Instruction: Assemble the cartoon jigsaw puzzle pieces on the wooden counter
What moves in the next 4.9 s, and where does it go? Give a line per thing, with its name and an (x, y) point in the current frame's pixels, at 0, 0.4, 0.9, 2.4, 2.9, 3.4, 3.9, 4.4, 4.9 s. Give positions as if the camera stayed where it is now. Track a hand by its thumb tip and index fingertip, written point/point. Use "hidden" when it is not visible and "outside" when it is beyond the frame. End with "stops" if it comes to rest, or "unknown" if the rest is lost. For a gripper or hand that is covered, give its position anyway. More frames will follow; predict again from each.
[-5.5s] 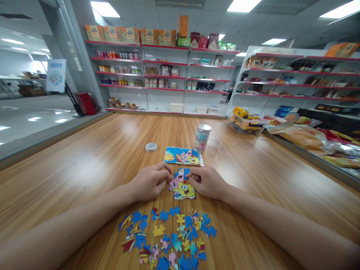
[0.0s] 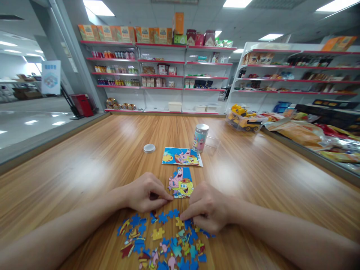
left hand: (167, 202)/(174, 204) (162, 182)/(165, 185) (158, 192)/(164, 195) (114, 150)/(111, 148) (166, 185)/(179, 178) (166, 194)/(184, 185) (166, 195)/(183, 186) (167, 197)/(182, 187) (165, 197)/(164, 196)
right hand: (195, 215)/(183, 223) (193, 196)/(178, 195) (193, 190)/(180, 187) (193, 189)/(182, 188) (191, 189)/(182, 189) (190, 191)/(181, 190) (197, 212)/(183, 217) (190, 191)/(181, 192) (189, 190)/(181, 189)

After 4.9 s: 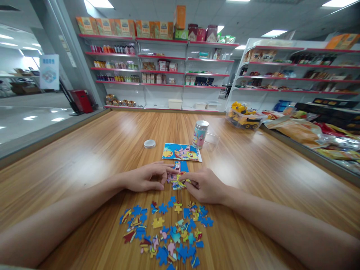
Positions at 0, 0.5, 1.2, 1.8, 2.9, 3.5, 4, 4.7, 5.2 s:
small pink patterned puzzle piece: hidden hidden hidden (160, 214) (160, 215) (159, 201) (156, 179) (163, 179) (164, 179)
left hand: (165, 189)/(165, 188) (160, 222)/(159, 212) (152, 256)/(154, 238) (161, 212)/(155, 210) (162, 227)/(159, 215) (156, 208)/(160, 204) (157, 187)/(153, 184) (164, 185)/(160, 179) (164, 185)/(165, 173)

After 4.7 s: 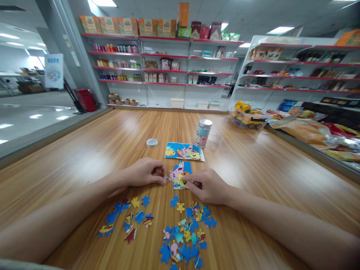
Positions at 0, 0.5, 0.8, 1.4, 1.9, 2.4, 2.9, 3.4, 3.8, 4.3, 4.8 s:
left hand: (166, 184)/(163, 178) (166, 184)/(167, 172) (166, 185)/(168, 176) (166, 177)/(168, 170) (165, 181)/(166, 178) (163, 174)/(166, 172) (165, 181)/(163, 178) stops

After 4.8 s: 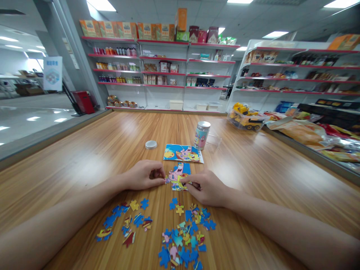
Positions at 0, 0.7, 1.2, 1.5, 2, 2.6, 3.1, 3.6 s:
left hand: (166, 182)/(162, 180) (163, 180)/(163, 180) (158, 178)/(172, 182) (158, 179)/(172, 182) (159, 182)/(178, 182) (158, 181)/(177, 182) (160, 180)/(176, 182) (162, 199)/(176, 205)
right hand: (189, 186)/(181, 185) (190, 183)/(183, 182) (192, 181)/(184, 180) (191, 181)/(182, 180) (191, 182)/(181, 179) (190, 184)/(187, 186) (193, 199)/(180, 199) (198, 209)/(187, 213)

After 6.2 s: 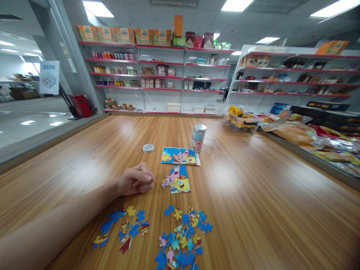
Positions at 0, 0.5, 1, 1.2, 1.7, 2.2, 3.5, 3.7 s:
left hand: (149, 180)/(133, 185) (149, 180)/(133, 185) (157, 190)/(141, 195) (155, 185)/(152, 192) (142, 218)/(141, 212) (169, 264)/(177, 266) (167, 223)/(151, 217) (169, 222)/(166, 215)

